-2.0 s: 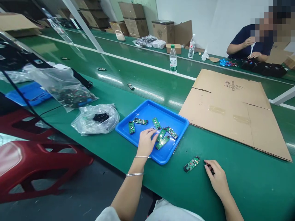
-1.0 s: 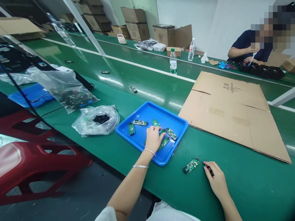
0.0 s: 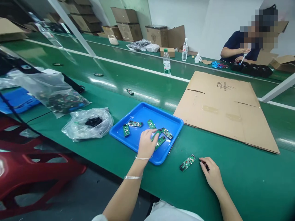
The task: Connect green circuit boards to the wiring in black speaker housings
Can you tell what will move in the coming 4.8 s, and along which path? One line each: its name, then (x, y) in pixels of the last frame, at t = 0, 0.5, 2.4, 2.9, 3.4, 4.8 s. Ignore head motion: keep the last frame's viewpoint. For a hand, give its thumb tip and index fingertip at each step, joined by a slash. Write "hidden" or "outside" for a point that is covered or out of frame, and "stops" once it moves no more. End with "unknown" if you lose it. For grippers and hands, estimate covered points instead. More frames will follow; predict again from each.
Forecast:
green circuit board: (188, 163) (192, 162) (198, 158) (198, 158) (198, 158) (210, 152)
green circuit board: (130, 92) (130, 92) (130, 92) hidden hidden (159, 121)
left hand: (159, 135)/(160, 132) (192, 165)/(193, 156) (149, 101)/(149, 99) unknown

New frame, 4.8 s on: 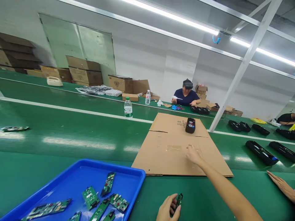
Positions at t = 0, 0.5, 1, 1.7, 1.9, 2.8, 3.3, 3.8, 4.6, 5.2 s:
green circuit board: (178, 203) (178, 203) (178, 203) outside outside outside outside outside outside outside
black speaker housing: (190, 125) (189, 125) (182, 150) (186, 206) outside outside stops
right hand: (185, 151)/(185, 147) (184, 133)/(186, 131) (193, 151)/(188, 147) (180, 220)/outside outside outside outside outside outside outside

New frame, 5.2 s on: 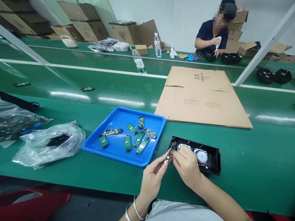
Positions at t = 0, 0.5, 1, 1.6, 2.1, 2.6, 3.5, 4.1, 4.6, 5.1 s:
green circuit board: (169, 153) (169, 173) (180, 160) (182, 155) (182, 155) (183, 154) (183, 158) (179, 163) (182, 155) (183, 154)
left hand: (167, 163)/(169, 154) (170, 173)/(170, 158) (180, 164)/(178, 154) (181, 159)/(179, 146) (182, 159)/(180, 146) (184, 159)/(184, 146) (182, 161)/(190, 153) (179, 165)/(179, 157) (181, 156)/(179, 150) (185, 155)/(184, 147)
right hand: (174, 154)/(171, 158) (192, 158)/(189, 157) (198, 152)/(194, 154) (189, 156)/(186, 155) (189, 158)/(187, 160) (191, 158)/(188, 162) (187, 158)/(185, 158) (185, 151)/(181, 152) (193, 158)/(189, 160) (191, 158)/(189, 162)

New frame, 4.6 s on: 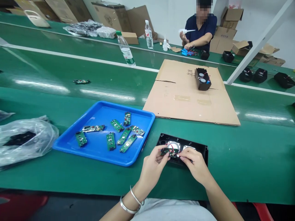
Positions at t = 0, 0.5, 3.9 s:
black speaker housing: (203, 79) (203, 79) (190, 102)
left hand: (168, 154)/(167, 148) (173, 153)/(173, 144) (169, 146)/(171, 141)
right hand: (181, 155)/(177, 158) (179, 156)/(177, 160) (195, 105)/(195, 107)

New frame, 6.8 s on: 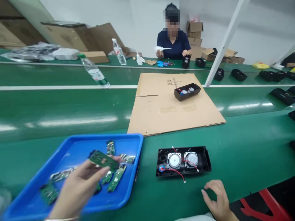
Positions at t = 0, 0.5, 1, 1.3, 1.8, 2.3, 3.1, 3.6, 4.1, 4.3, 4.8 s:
green circuit board: hidden (150, 187) (153, 189) (152, 187) (152, 178) (157, 175) (160, 175) (165, 187) (169, 169) (170, 168) (171, 167)
right hand: (203, 190)/(204, 187) (183, 177)/(176, 175) (166, 171)/(163, 174) (163, 176)/(160, 180) (159, 184)/(160, 188) (160, 179)/(161, 185) (163, 182)/(161, 187) (198, 161)/(193, 168) (179, 165)/(175, 169) stops

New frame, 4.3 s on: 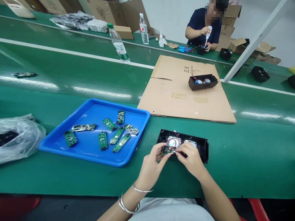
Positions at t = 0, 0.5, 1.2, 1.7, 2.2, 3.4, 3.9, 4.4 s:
green circuit board: (168, 150) (169, 149) (170, 151) (166, 149) (167, 148) (175, 144) (173, 147) (171, 150)
left hand: (171, 155)/(167, 146) (170, 153)/(170, 144) (169, 154)/(175, 148) (167, 152)/(166, 145) (168, 151)/(165, 145) (176, 147)/(175, 139) (175, 147)/(177, 144) (174, 149)/(174, 143)
right hand: (177, 151)/(175, 154) (176, 152)/(174, 154) (174, 152)/(175, 153) (178, 140)/(178, 137) (181, 139)/(178, 137) (180, 148)/(179, 155) (178, 149)/(177, 144) (181, 159)/(183, 135)

